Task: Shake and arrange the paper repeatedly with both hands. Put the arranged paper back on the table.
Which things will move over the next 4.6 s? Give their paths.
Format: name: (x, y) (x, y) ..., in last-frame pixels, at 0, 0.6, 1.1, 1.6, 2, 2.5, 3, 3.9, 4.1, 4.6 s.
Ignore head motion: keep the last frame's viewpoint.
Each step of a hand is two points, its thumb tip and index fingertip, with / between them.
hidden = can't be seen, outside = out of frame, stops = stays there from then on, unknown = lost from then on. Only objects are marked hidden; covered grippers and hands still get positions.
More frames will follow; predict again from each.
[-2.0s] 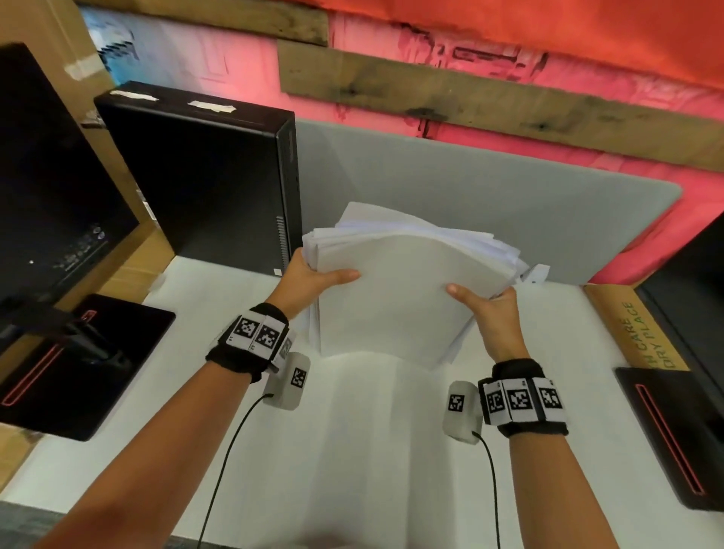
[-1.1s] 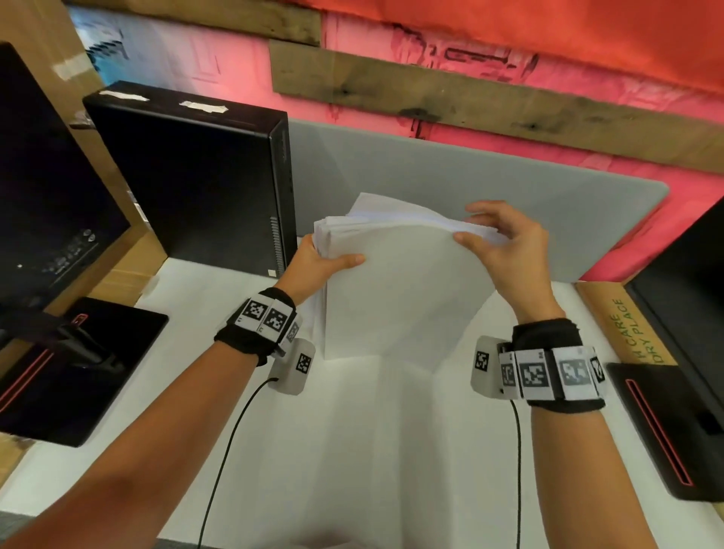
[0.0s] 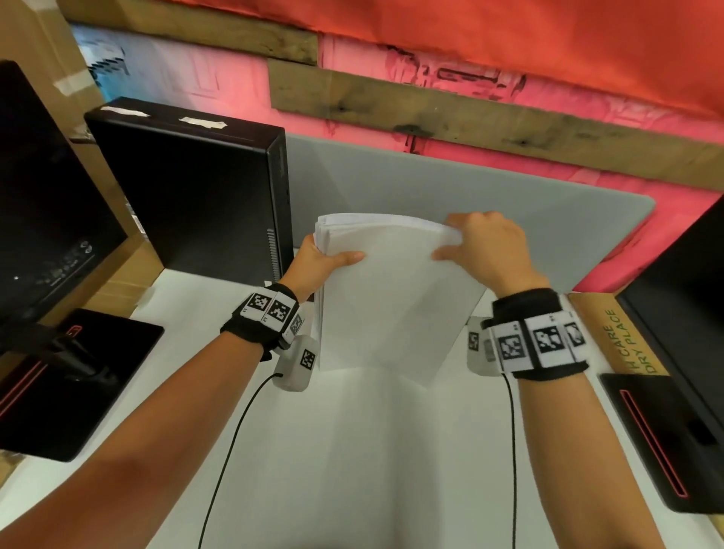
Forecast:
stack of white paper: (391, 294) (398, 296) (387, 294) (387, 289) (388, 291) (384, 289) (385, 289) (376, 293) (375, 296) (402, 287)
left hand: (361, 254)/(358, 227) (357, 276)/(356, 250) (351, 250)/(342, 223) (353, 228)/(343, 197) (344, 244)/(337, 215) (338, 283)/(335, 265) (337, 285)/(336, 270) (337, 256)/(334, 234) (335, 269)/(330, 244) (302, 268)/(299, 249)
right hand: (431, 250)/(443, 229) (449, 288)/(454, 271) (433, 268)/(452, 246) (467, 217)/(452, 232) (490, 213)/(471, 225) (423, 316)/(442, 284) (419, 306)/(437, 284) (398, 254)/(403, 210) (355, 256)/(350, 233) (489, 264)/(491, 254)

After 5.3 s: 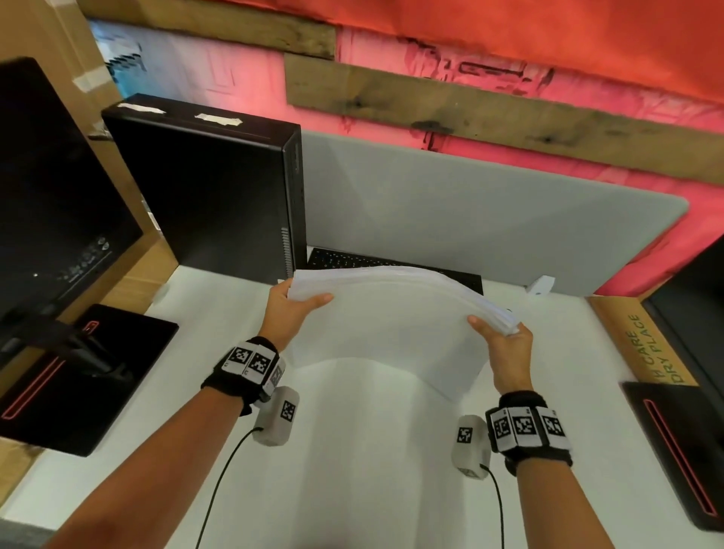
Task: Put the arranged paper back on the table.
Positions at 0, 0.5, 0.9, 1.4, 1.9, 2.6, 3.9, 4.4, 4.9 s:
stack of white paper: (396, 319) (383, 319) (385, 319) (381, 318) (386, 326) (375, 309) (400, 319) (394, 288) (395, 303)
left hand: (330, 296)/(326, 278) (326, 300)/(320, 281) (336, 300)/(333, 280) (325, 289)/(326, 275) (333, 321)/(332, 295) (338, 307)/(329, 298) (331, 300)/(328, 284) (333, 282)/(329, 273) (338, 299)/(331, 285)
right hand: (469, 318)/(477, 306) (401, 286)/(403, 276) (363, 283)/(373, 279) (391, 295)/(385, 277) (398, 306)/(382, 293) (368, 288)/(372, 272) (478, 324)/(480, 308) (467, 300)/(468, 302) (454, 324)/(467, 312)

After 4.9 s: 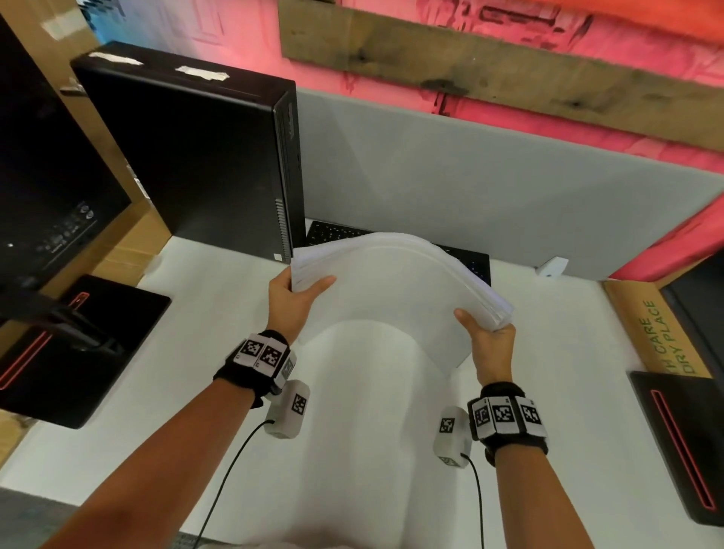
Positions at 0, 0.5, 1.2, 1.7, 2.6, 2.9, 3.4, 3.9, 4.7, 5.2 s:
stack of white paper: (394, 285) (394, 287) (394, 287) (396, 280) (390, 295) (389, 293) (390, 294) (390, 292) (389, 301) (388, 291)
left hand: (333, 279)/(326, 263) (316, 222)/(314, 240) (308, 236)/(304, 227) (326, 256)/(316, 237) (310, 228)/(307, 227) (310, 234)/(315, 245) (309, 232)/(304, 228) (311, 230)/(300, 221) (322, 282)/(318, 267) (321, 261)/(320, 249)
right hand: (456, 309)/(471, 297) (461, 304)/(476, 292) (460, 306)/(474, 293) (472, 296)/(482, 287) (453, 325)/(466, 313) (455, 324)/(468, 309) (454, 324)/(470, 309) (465, 309)/(479, 296) (499, 285)/(494, 282) (497, 279)/(498, 272)

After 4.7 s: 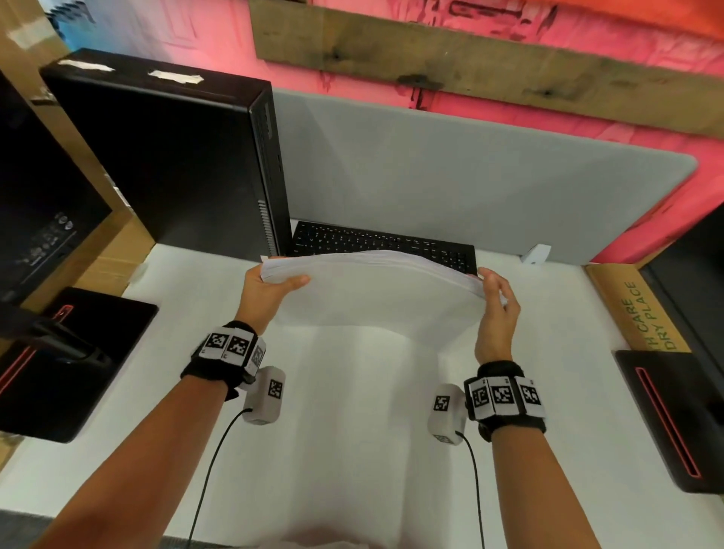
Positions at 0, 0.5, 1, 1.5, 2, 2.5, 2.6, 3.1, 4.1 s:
stack of white paper: (376, 294) (374, 285) (367, 290) (374, 274) (373, 294) (366, 282) (377, 285) (388, 266) (396, 309)
left hand: (308, 280)/(303, 265) (307, 259)/(304, 247) (289, 255)/(289, 245) (301, 271)/(297, 256) (301, 278)/(295, 259) (343, 260)/(341, 250) (368, 250)/(361, 248) (330, 239)/(331, 221) (371, 285)/(355, 248)
right hand: (481, 272)/(477, 270) (480, 267)/(480, 260) (443, 306)/(449, 284) (440, 294)/(451, 276) (436, 317)/(452, 300) (442, 262)/(435, 270) (425, 242)/(431, 253) (442, 258)/(448, 237) (436, 306)/(449, 269)

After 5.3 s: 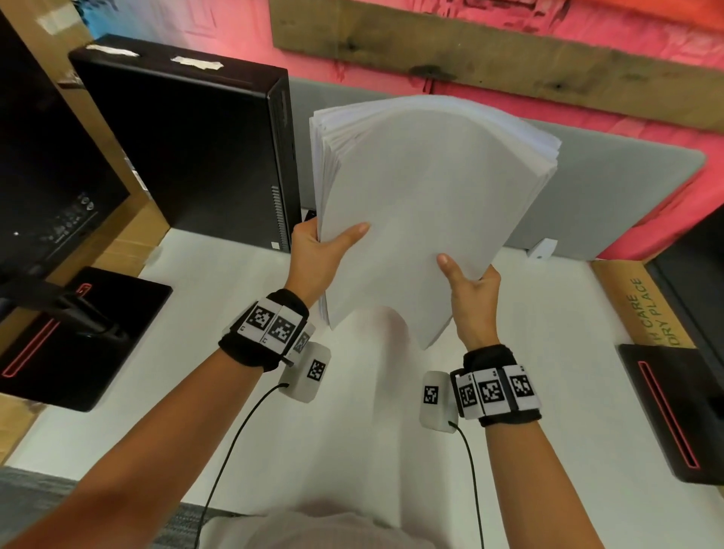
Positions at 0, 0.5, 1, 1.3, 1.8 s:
stack of white paper: (413, 215) (394, 265) (396, 264) (383, 254) (312, 321)
left hand: (361, 229)/(357, 213) (355, 242)/(344, 217) (357, 263)/(350, 233) (345, 280)/(341, 259) (279, 320)/(274, 295)
right hand: (440, 256)/(448, 244) (422, 284)/(439, 261) (416, 285)/(433, 257) (410, 289)/(422, 276) (339, 327)/(355, 312)

